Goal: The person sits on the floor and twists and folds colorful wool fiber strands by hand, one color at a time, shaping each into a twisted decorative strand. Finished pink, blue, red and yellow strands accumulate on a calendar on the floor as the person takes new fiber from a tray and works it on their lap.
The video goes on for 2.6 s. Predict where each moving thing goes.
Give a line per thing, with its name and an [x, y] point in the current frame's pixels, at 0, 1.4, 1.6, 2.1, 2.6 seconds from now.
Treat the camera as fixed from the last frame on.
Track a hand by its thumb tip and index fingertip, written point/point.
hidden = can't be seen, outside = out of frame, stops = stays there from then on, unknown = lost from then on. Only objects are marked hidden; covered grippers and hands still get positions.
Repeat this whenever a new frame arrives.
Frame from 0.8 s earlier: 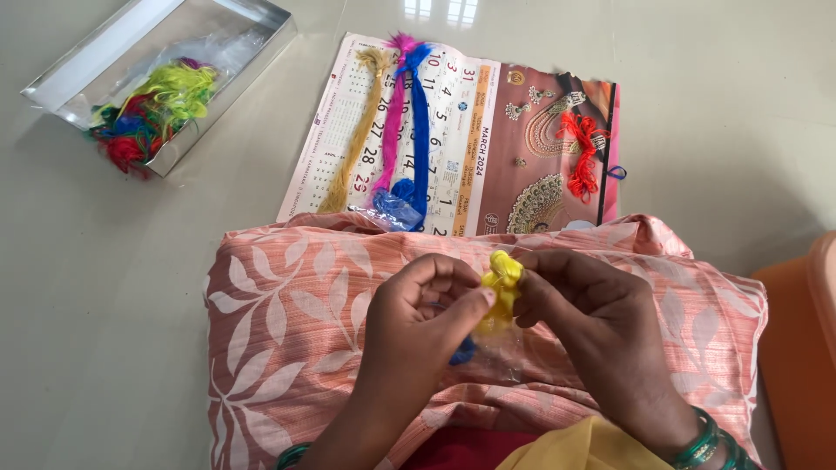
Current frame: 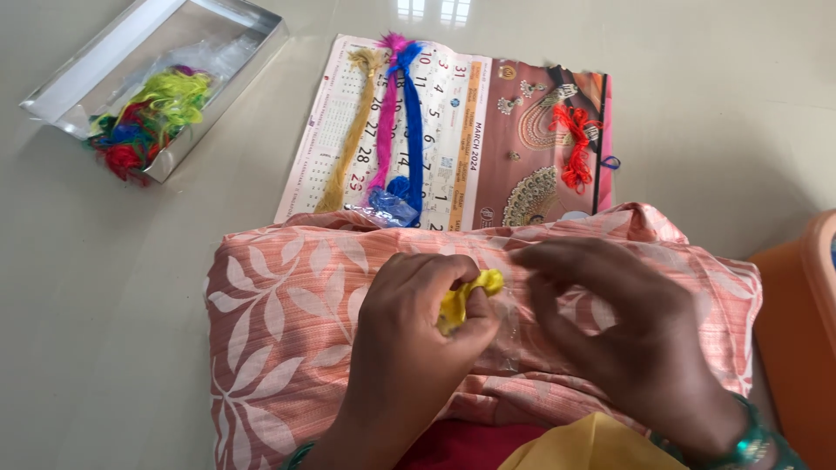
bright yellow fiber strand: [468, 295] [478, 307] [487, 289] [511, 252] [512, 255]
left hand: [480, 300]/[467, 277] [488, 281]/[490, 293] [471, 249]/[493, 256] [472, 263]/[495, 257] [428, 235]/[477, 243]
right hand: [537, 290]/[530, 249] [509, 296]/[503, 262] [519, 286]/[515, 255] [559, 236]/[530, 240] [573, 237]/[553, 258]

